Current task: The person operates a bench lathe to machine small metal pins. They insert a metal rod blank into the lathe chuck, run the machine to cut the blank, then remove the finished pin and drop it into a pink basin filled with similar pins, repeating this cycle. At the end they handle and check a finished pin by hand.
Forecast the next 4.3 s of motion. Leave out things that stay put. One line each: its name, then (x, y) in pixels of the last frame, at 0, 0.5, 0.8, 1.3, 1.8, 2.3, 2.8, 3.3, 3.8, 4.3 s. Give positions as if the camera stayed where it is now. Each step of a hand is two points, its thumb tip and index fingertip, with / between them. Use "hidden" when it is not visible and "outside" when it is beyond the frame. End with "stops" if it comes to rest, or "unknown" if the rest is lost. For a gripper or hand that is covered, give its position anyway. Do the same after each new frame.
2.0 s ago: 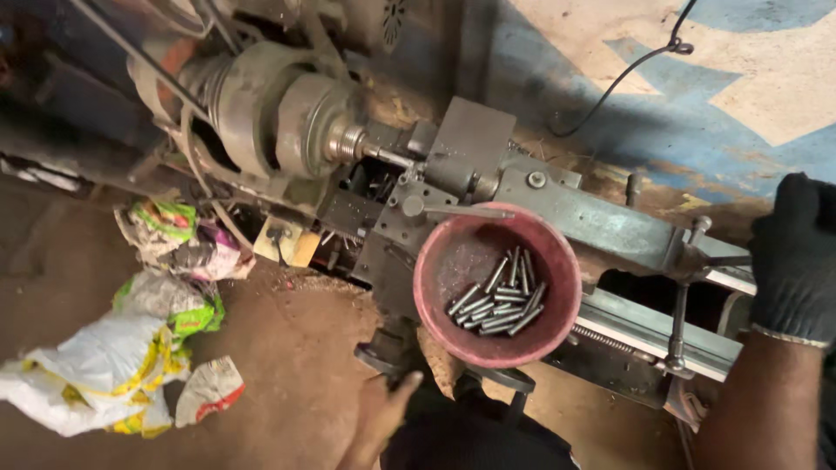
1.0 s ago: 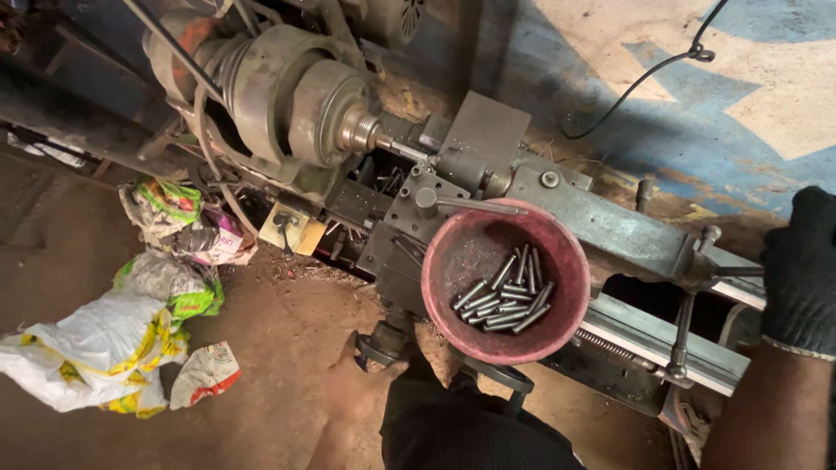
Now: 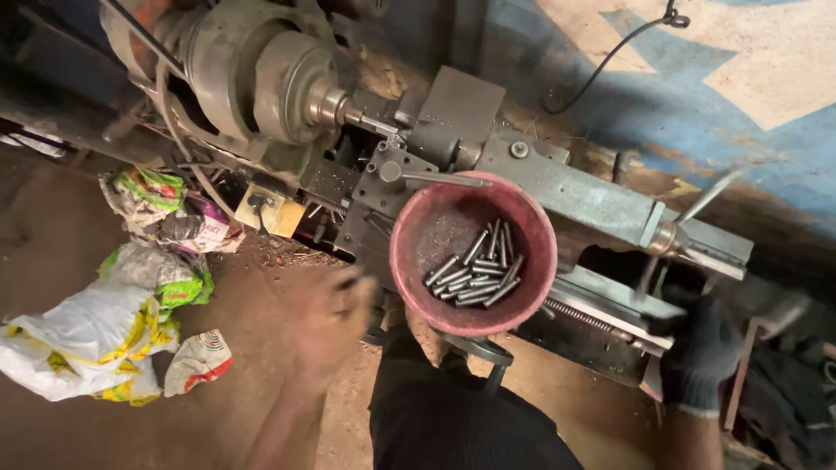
small cross-slide handwheel: (375, 337) (375, 337) (375, 337) (375, 337) (375, 337) (375, 337) (375, 337) (375, 337) (355, 326) (357, 329)
small metal pin: hidden hidden (352, 179) (386, 106) (395, 131) (395, 131) (379, 127) stops
left hand: (364, 285)/(357, 275) (451, 263)/(456, 258) (392, 178)/(384, 171) (384, 114)/(387, 97) (384, 118)/(365, 125) (382, 115)/(364, 124) (319, 263)/(307, 260) (394, 342)/(385, 327) (366, 337)/(355, 311) (348, 305)/(361, 320)
right hand: (684, 303)/(676, 284) (667, 258)/(660, 243) (666, 254)/(641, 263) (662, 259)/(645, 269) (656, 255)/(651, 258) (750, 324)/(755, 330) (763, 186)/(780, 179) (740, 219)/(774, 190) (741, 223)/(778, 182) (739, 220)/(772, 178)

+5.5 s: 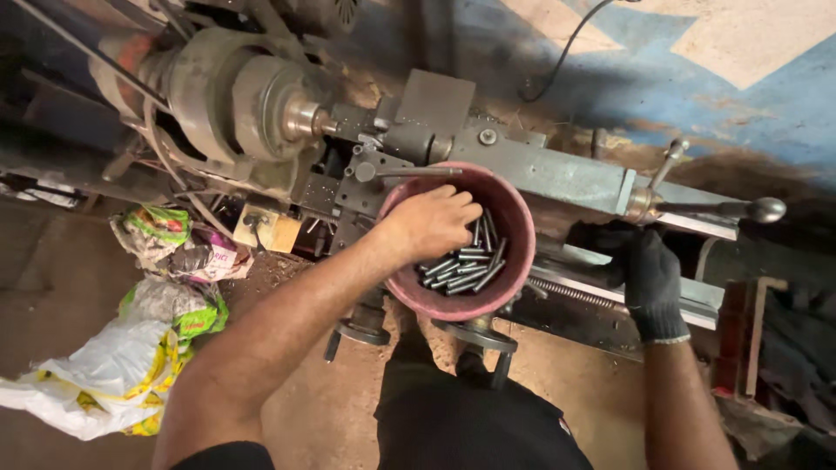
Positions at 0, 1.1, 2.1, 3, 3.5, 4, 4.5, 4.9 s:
handful of metal pins: (468, 242) (447, 257) (506, 315) (502, 312) (484, 301) (480, 295) stops
left hand: (456, 242)/(447, 243) (460, 245)/(471, 231) (532, 332)/(548, 276) (526, 332)/(551, 278) (518, 304)/(532, 295) (520, 306)/(518, 290) stops
right hand: (652, 235)/(612, 239) (686, 259)/(712, 248) (559, 276)/(603, 229) (559, 296)/(614, 248) (584, 280)/(619, 241) (593, 275)/(619, 241) (599, 273)/(618, 240) (599, 270)/(621, 239)

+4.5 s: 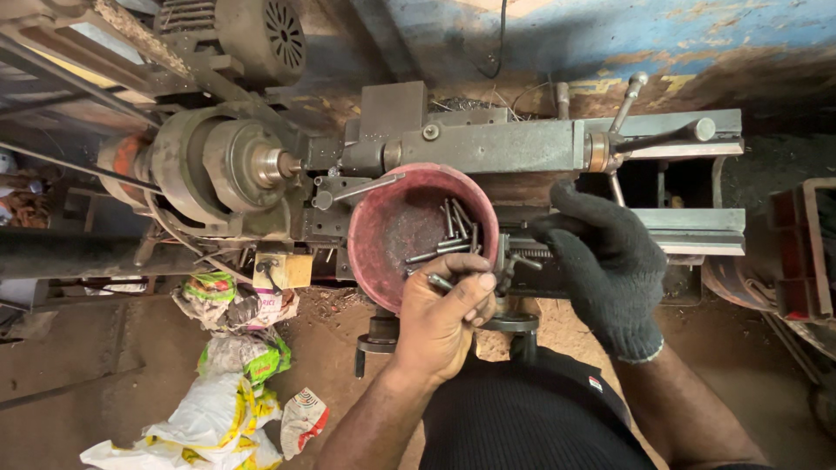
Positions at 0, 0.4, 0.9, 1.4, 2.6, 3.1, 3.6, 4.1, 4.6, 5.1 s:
handful of metal pins: (443, 283) (443, 282) (439, 278) (436, 278) (467, 298) (495, 306) (567, 288) (689, 294) outside outside
left hand: (484, 282)/(483, 271) (486, 282)/(485, 269) (477, 273)/(480, 265) (476, 274)/(477, 264) (516, 295)/(519, 266) (554, 307)/(554, 265) (644, 294)/(622, 243) (773, 300)/(764, 292) outside outside
right hand: (558, 235)/(567, 198) (558, 232)/(570, 196) (573, 226)/(583, 191) (567, 224)/(574, 192) (565, 278)/(599, 254) (598, 275)/(636, 234) (757, 337)/(716, 269) outside/(827, 420) outside outside

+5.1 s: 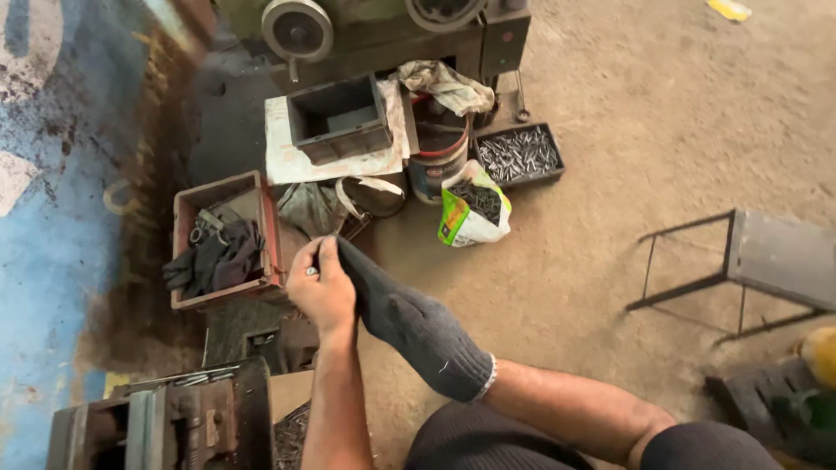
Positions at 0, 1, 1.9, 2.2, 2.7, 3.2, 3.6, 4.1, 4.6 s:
handful of metal pins: (312, 272) (308, 253) (250, 339) (231, 367) (173, 322) (189, 306) (182, 303) (172, 299) (181, 298)
dark knitted work glove: (411, 326) (414, 264) (311, 246) (183, 237) (132, 232) stops
left hand: (326, 240)/(325, 240) (307, 225)/(304, 229) (269, 346)/(271, 340) (216, 356)/(221, 341) (195, 295)/(158, 277) (216, 276)/(169, 258) (212, 271)/(166, 252) (209, 264)/(148, 238) (216, 263)/(160, 238)
right hand: (389, 297)/(365, 301) (471, 275)/(437, 267) (311, 236)/(323, 229) (224, 204)/(228, 193) (155, 268)/(129, 249) (165, 254)/(148, 237) (170, 244)/(157, 232) (179, 241)/(166, 231) (190, 236)/(177, 228)

